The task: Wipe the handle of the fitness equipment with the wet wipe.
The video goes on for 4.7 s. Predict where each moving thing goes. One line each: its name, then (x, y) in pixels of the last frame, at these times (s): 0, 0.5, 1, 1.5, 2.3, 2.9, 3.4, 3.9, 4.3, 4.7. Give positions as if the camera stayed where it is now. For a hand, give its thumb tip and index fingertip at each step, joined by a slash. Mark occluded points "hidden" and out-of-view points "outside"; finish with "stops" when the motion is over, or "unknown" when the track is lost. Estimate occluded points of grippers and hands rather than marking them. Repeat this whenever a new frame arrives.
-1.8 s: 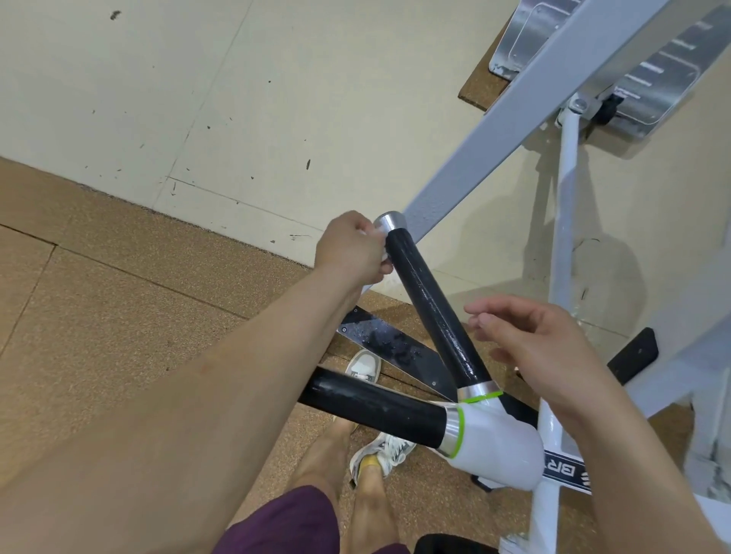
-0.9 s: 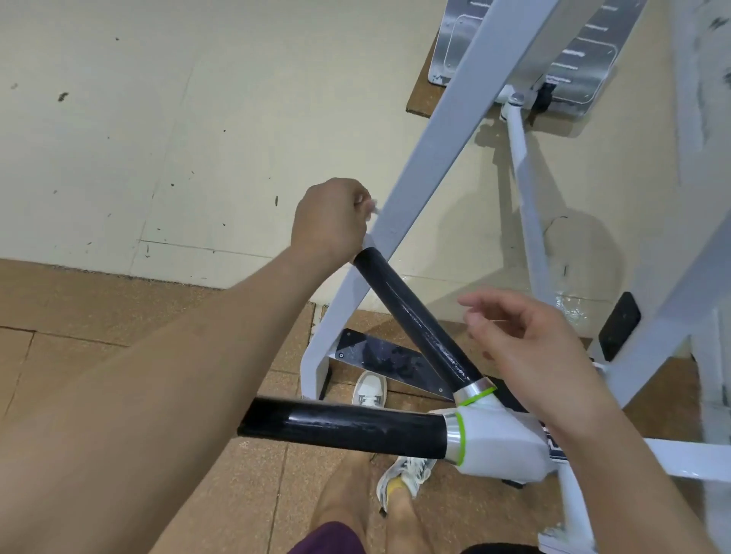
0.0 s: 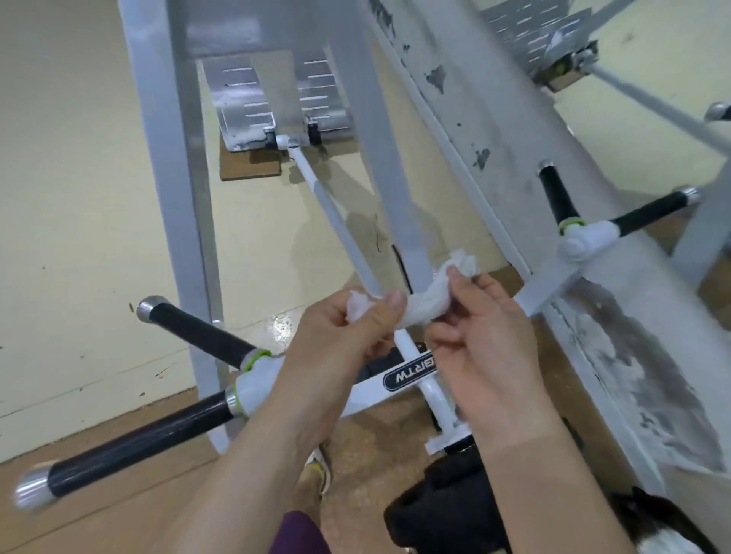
white wet wipe: (420, 300) (683, 431) (665, 323) (607, 257) (665, 231) (619, 215) (622, 219) (625, 214) (620, 211) (616, 208)
left hand: (408, 291)/(384, 332) outside/(694, 414) (635, 291)/(656, 306) (595, 249)/(624, 235) (650, 231)/(664, 223) (622, 219)/(621, 210) (619, 213)/(640, 200) (630, 213)/(637, 211) (607, 201)/(615, 202) (621, 208)/(621, 207)
right hand: (442, 272)/(443, 268) (692, 403)/(699, 320) (695, 336)/(684, 279) (628, 234)/(599, 244) (668, 213)/(659, 216) (609, 221)/(604, 208) (623, 218)/(612, 209) (618, 214)/(607, 208) (624, 222)/(631, 211) (628, 233)/(642, 214)

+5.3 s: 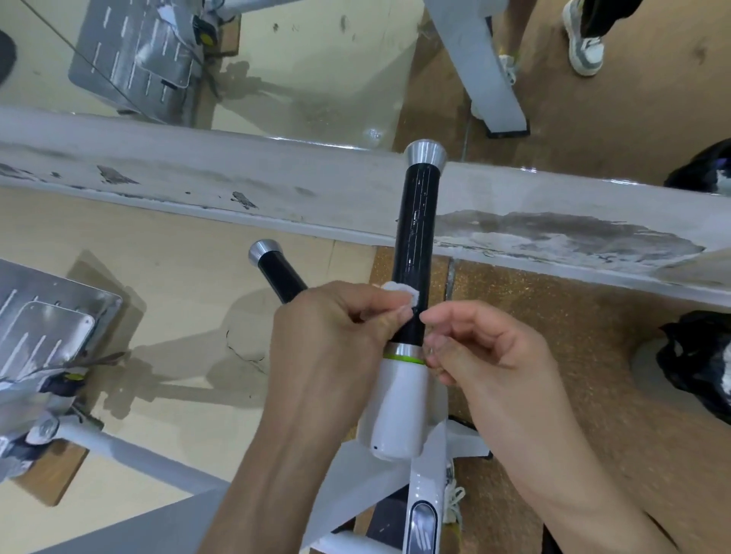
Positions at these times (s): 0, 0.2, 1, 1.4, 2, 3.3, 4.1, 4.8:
white wet wipe: (399, 295) (395, 271) (416, 257) (422, 213) (401, 252) (425, 134) (416, 164) (415, 159)
left hand: (410, 301)/(414, 291) (395, 258)/(398, 254) (417, 295)/(411, 237) (421, 292)/(408, 257) (420, 275)/(419, 271) (442, 248)/(429, 210) (427, 150)/(427, 130) (404, 126)/(399, 183)
right hand: (426, 337)/(416, 322) (428, 334)/(415, 320) (414, 254)/(406, 242) (418, 215)/(411, 211) (391, 254)/(382, 248) (429, 133)/(418, 130) (421, 151)/(403, 177) (444, 188)/(427, 172)

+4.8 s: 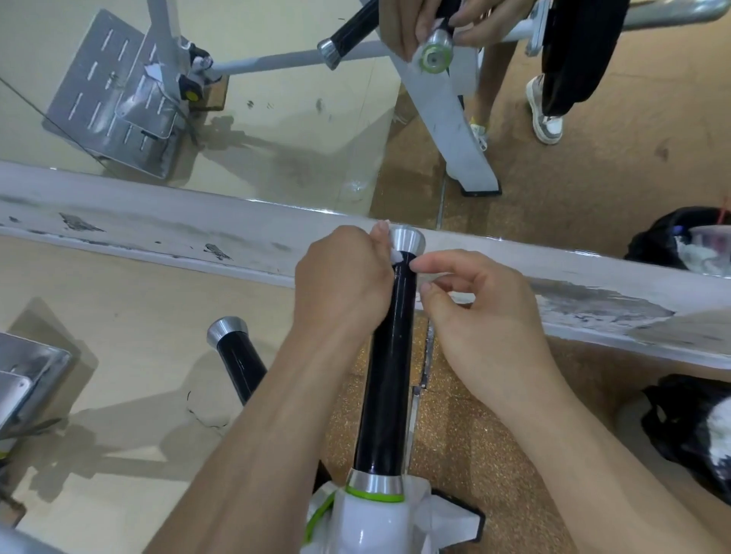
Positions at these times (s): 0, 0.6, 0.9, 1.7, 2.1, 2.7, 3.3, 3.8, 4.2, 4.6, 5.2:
white wet wipe: (392, 247) (377, 296) (369, 320) (370, 325) (361, 362) (348, 426) (354, 428) (450, 486) (423, 415) (412, 431) (414, 390)
left hand: (380, 212)/(375, 272) (375, 245)/(388, 291) (375, 295)/(387, 346) (360, 338)/(386, 338) (375, 346)/(386, 350) (338, 415)/(348, 448) (337, 428)/(338, 461) (402, 508)/(411, 475) (409, 483)/(418, 451) (414, 466)/(399, 408) (419, 449)/(403, 369)
right hand: (423, 279)/(404, 265) (418, 276)/(398, 247) (416, 285)/(400, 235) (383, 423)/(392, 298) (384, 434)/(390, 305) (393, 453)/(399, 341) (392, 468)/(406, 361) (438, 482)/(439, 459) (412, 408)/(416, 400) (402, 442)/(406, 421) (413, 402)/(409, 385)

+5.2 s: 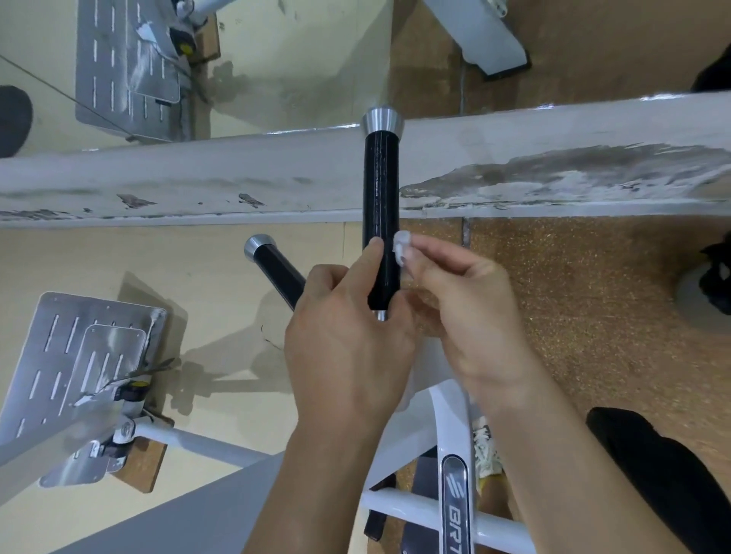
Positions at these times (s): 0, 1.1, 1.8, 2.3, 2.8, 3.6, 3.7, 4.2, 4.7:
white wet wipe: (402, 247) (395, 187) (402, 142) (412, 133) (409, 146) (404, 165) (409, 173) (360, 185) (289, 312)
left hand: (405, 285)/(384, 226) (389, 242)/(377, 186) (395, 241)/(382, 182) (391, 204)/(382, 152) (388, 206)/(382, 152) (391, 202)/(383, 147) (392, 202)/(382, 147) (351, 194)/(340, 182) (248, 342)/(266, 356)
right hand: (402, 257)/(398, 244) (396, 193)/(400, 184) (398, 152)/(400, 137) (398, 129)/(397, 122) (388, 162)/(373, 147) (400, 168)/(398, 162) (410, 181)/(408, 173) (378, 180)/(377, 163) (315, 247)/(309, 247)

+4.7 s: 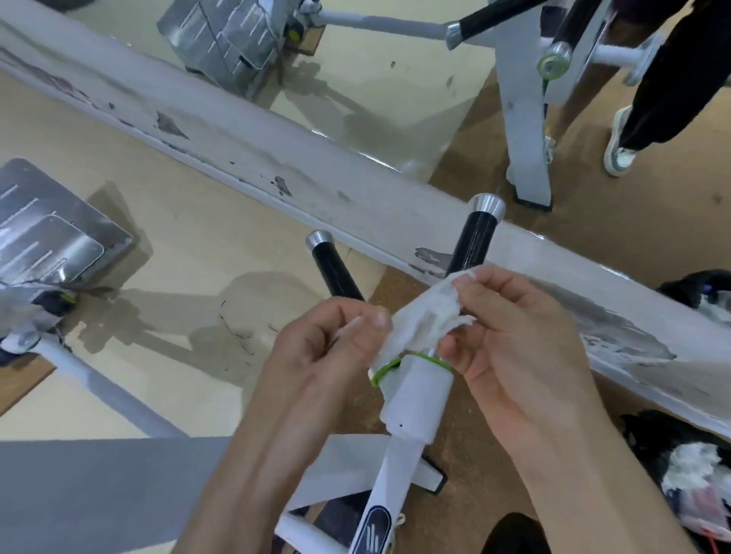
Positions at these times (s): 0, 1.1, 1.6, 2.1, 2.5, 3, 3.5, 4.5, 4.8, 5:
white wet wipe: (420, 321) (367, 335) (367, 342) (362, 343) (357, 338) (352, 331) (353, 333) (366, 285) (334, 299) (347, 293)
left hand: (391, 331)/(394, 348) (383, 343)/(388, 323) (382, 339)/(383, 327) (358, 335)/(365, 328) (387, 319)/(398, 317) (361, 318)/(356, 303) (372, 317)/(373, 306) (352, 286)/(363, 278) (334, 306)/(334, 267) (335, 311)/(336, 270)
right hand: (451, 280)/(453, 279) (376, 332)/(372, 330) (395, 348)/(387, 346) (377, 319)/(354, 303) (396, 329)/(384, 323) (377, 338)/(363, 343) (383, 339)/(365, 323) (357, 292)/(352, 275) (322, 301)/(342, 307) (323, 294)/(338, 302)

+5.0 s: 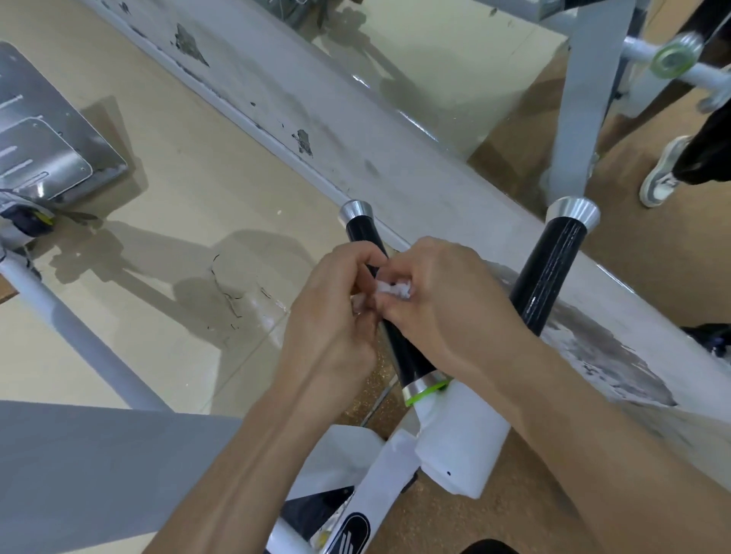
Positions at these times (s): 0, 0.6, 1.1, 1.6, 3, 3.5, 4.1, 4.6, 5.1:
white wet wipe: (393, 289) (356, 257) (362, 245) (357, 230) (333, 220) (339, 231) (352, 260) (360, 268) (366, 294)
left hand: (371, 307)/(396, 261) (390, 319)/(371, 272) (392, 321)/(392, 280) (389, 319)/(394, 285) (346, 210)/(345, 202) (333, 217)/(342, 229) (345, 256)/(359, 261) (356, 255)/(368, 257) (363, 292)/(378, 286)
right hand: (364, 285)/(378, 297) (352, 251)/(350, 254) (356, 240)/(362, 242) (354, 223)/(359, 223) (388, 230)/(374, 223) (390, 228)/(375, 232) (380, 236)/(372, 231) (384, 270)/(375, 238) (388, 294)/(371, 253)

